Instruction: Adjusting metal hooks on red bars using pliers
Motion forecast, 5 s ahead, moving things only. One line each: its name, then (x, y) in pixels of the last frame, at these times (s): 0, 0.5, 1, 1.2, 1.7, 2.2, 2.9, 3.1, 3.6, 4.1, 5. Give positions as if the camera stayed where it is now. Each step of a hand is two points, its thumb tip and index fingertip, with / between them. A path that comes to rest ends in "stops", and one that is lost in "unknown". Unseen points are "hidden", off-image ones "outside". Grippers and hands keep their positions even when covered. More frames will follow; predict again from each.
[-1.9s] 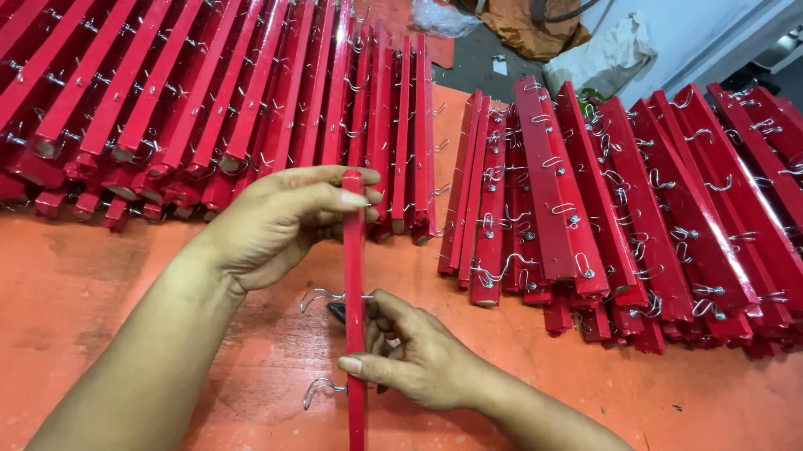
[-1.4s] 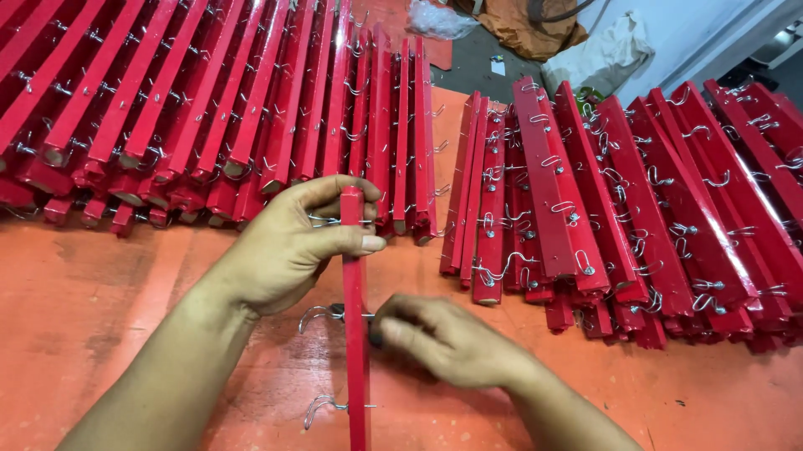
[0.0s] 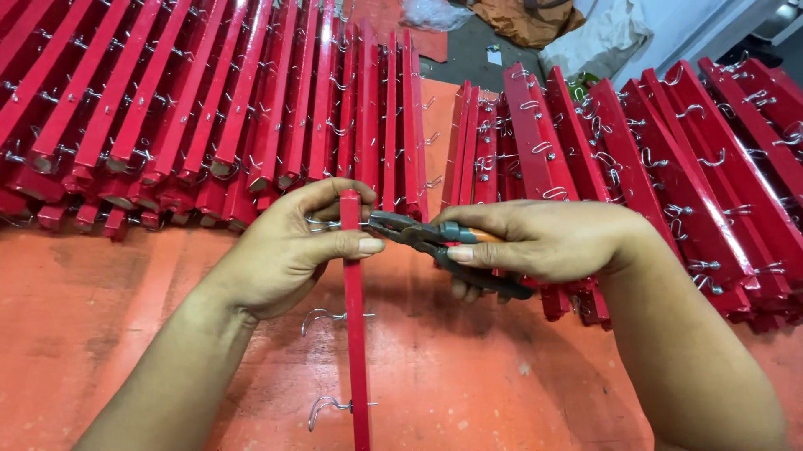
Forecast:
red bar with metal hooks: (358, 351) (361, 350) (362, 348) (352, 344) (351, 343) (373, 353) (387, 352) (388, 350) (373, 355) (354, 355) (348, 362)
pliers with teal and orange handles: (437, 244) (439, 244) (436, 243) (420, 259) (382, 286) (397, 293) (422, 285) (421, 282) (409, 287) (392, 285) (429, 331)
left hand: (378, 245)/(376, 201) (381, 248)/(378, 203) (381, 247)/(377, 206) (365, 242)/(364, 203) (365, 229)/(361, 201) (354, 260)/(329, 198) (358, 304)/(369, 259) (365, 309)/(365, 251) (377, 345)/(388, 269) (368, 334)/(381, 291) (378, 348)/(365, 301)
right hand: (454, 255)/(441, 270) (457, 255)/(451, 272) (446, 251)/(450, 268) (419, 233)/(438, 284) (381, 273)/(374, 306) (377, 319)/(380, 310) (399, 313)/(405, 301) (397, 316)/(403, 303) (381, 340)/(385, 298) (358, 354)/(362, 275) (449, 350)/(444, 363)

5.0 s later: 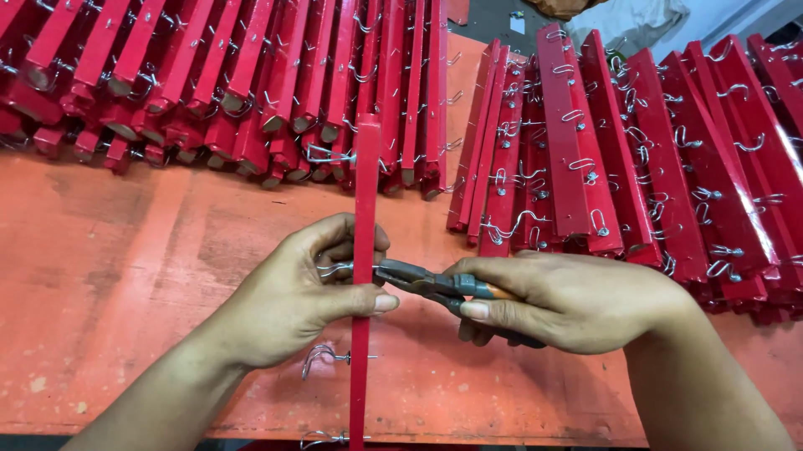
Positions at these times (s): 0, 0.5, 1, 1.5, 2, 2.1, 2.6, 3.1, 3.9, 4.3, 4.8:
red bar with metal hooks: (361, 316) (349, 310) (357, 293) (400, 244) (421, 218) (423, 214) (422, 209) (409, 210) (386, 218) (362, 221) (381, 222)
pliers with teal and orange handles: (449, 291) (418, 302) (397, 311) (434, 256) (452, 231) (455, 226) (454, 221) (445, 225) (440, 231) (468, 243) (471, 269)
left hand: (394, 304)/(382, 256) (377, 283)/(367, 241) (381, 252)/(370, 222) (373, 164)/(351, 114) (391, 226)/(391, 217) (392, 230)/(392, 209) (392, 247)/(383, 174) (405, 268)/(414, 187) (416, 278)/(410, 230) (404, 271)/(387, 233) (416, 275)/(401, 236)
right hand: (471, 311)/(461, 325) (428, 281)/(443, 335) (400, 312)/(374, 330) (403, 295)/(434, 294) (415, 272)/(435, 265) (417, 268)/(434, 257) (415, 266)/(418, 250) (404, 278)/(412, 250) (392, 304)/(409, 237) (470, 266)/(478, 278) (493, 291)/(488, 294)

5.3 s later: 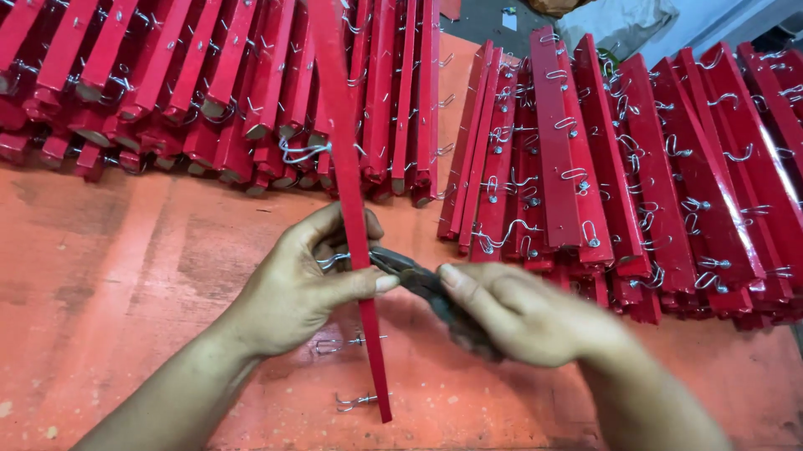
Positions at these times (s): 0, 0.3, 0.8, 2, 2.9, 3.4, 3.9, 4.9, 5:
red bar with metal hooks: (355, 228) (351, 228) (375, 229) (423, 219) (393, 291) (378, 310) (361, 322) stops
pliers with teal and orange handles: (433, 293) (408, 305) (423, 265) (464, 218) (423, 251) (407, 273) (387, 287) (436, 297) (431, 293)
left hand: (391, 278)/(377, 236) (384, 269)/(371, 229) (392, 249)/(383, 199) (430, 327)/(441, 303) (362, 217)/(373, 199) (308, 224)/(352, 170) (284, 169)/(374, 178) (364, 224)/(365, 201) (370, 225)/(369, 201)
right hand: (447, 277)/(458, 334) (421, 279)/(422, 348) (426, 287)/(407, 284) (470, 199)/(437, 193) (405, 273)/(395, 265) (386, 296)/(381, 297) (366, 313)/(363, 308) (448, 306)/(433, 320) (445, 299)/(423, 310)

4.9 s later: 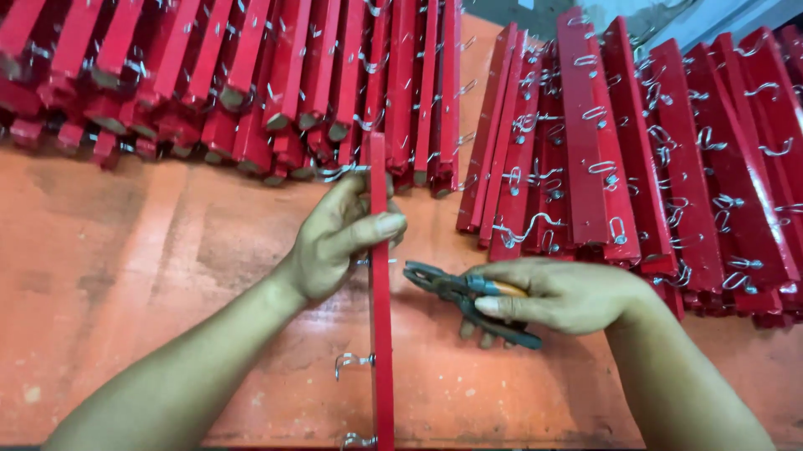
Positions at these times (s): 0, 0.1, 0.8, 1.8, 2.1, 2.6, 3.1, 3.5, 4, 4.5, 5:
red bar with metal hooks: (381, 319) (384, 320) (367, 315) (386, 327) (383, 335) (380, 351) (380, 360) (406, 365) (413, 360) (408, 361) (373, 342)
pliers with teal and orange handles: (464, 294) (459, 290) (439, 283) (416, 318) (413, 339) (412, 340) (457, 302) (503, 267) (517, 252) (510, 245) (415, 276)
left hand: (393, 219)/(392, 193) (399, 220)/(396, 193) (380, 215)/(382, 185) (294, 153)/(375, 153) (233, 60)/(382, 122) (314, 59)/(393, 150) (379, 126)/(386, 163) (443, 155)/(400, 185) (451, 162)/(417, 190) (447, 160)/(406, 190) (380, 127)/(377, 170)
right hand: (478, 305)/(460, 316) (475, 297)/(449, 306) (448, 282)/(456, 316) (393, 358)/(393, 324) (394, 380)/(387, 340) (393, 387)/(392, 350) (465, 307)/(440, 302) (510, 259)/(475, 271) (521, 245)/(508, 268) (516, 240)/(496, 261) (423, 230)/(404, 309)

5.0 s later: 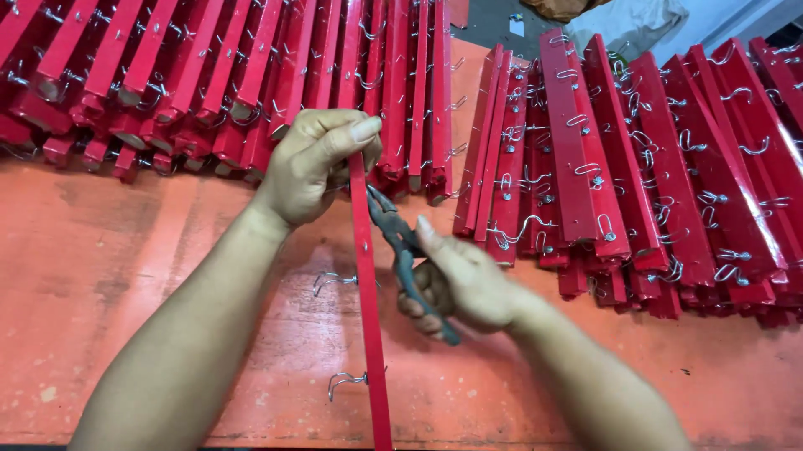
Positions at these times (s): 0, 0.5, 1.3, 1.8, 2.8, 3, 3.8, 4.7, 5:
red bar with metal hooks: (370, 323) (374, 320) (391, 291) (383, 281) (406, 312) (411, 311) (411, 308) (414, 298) (416, 301)
pliers with teal and orange handles: (405, 254) (405, 254) (438, 241) (408, 268) (415, 268) stops
left hand: (371, 124)/(370, 165) (349, 74)/(389, 138) (392, 222)/(396, 235) (385, 218)/(384, 235) (408, 261)/(401, 277) (414, 263)/(406, 279) (412, 260)/(406, 276) (416, 259)/(409, 272) (419, 267)/(411, 277)
right hand: (415, 221)/(400, 299) (400, 254)/(384, 269) (404, 272)/(412, 246) (404, 288)/(407, 252) (448, 232)/(444, 229) (455, 230)/(445, 244) (455, 228)/(444, 247) (458, 226)/(457, 218) (462, 222)/(458, 219)

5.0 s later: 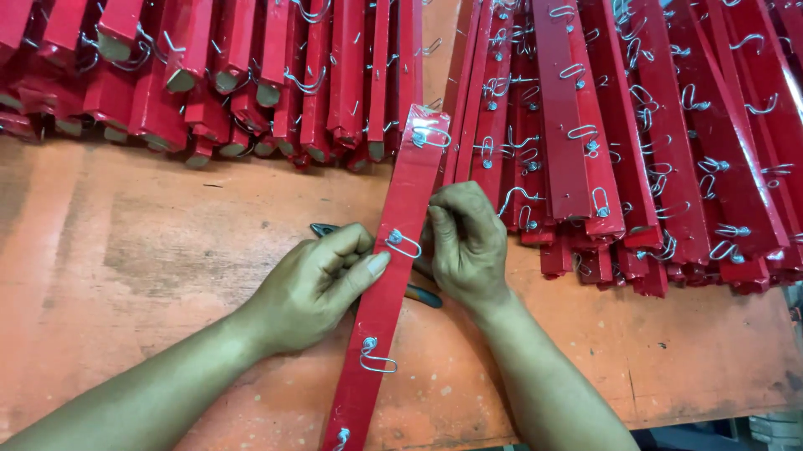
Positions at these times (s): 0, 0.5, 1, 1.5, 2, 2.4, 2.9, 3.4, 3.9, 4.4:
left hand: (383, 261)/(374, 272) (388, 265)/(378, 278) (386, 269)/(375, 282) (390, 266)/(368, 282) (386, 270)/(377, 283) (392, 276)/(379, 282) (389, 264)/(362, 284) (390, 273)/(378, 284) (389, 270)/(382, 283) (395, 279)/(379, 286)
right hand: (436, 204)/(431, 200) (444, 201)/(431, 222) (441, 212)/(432, 211) (444, 207)/(436, 225) (444, 213)/(432, 228) (443, 212)/(430, 231) (439, 218)/(433, 212) (444, 217)/(432, 226) (454, 209)/(436, 229) (447, 214)/(431, 238)

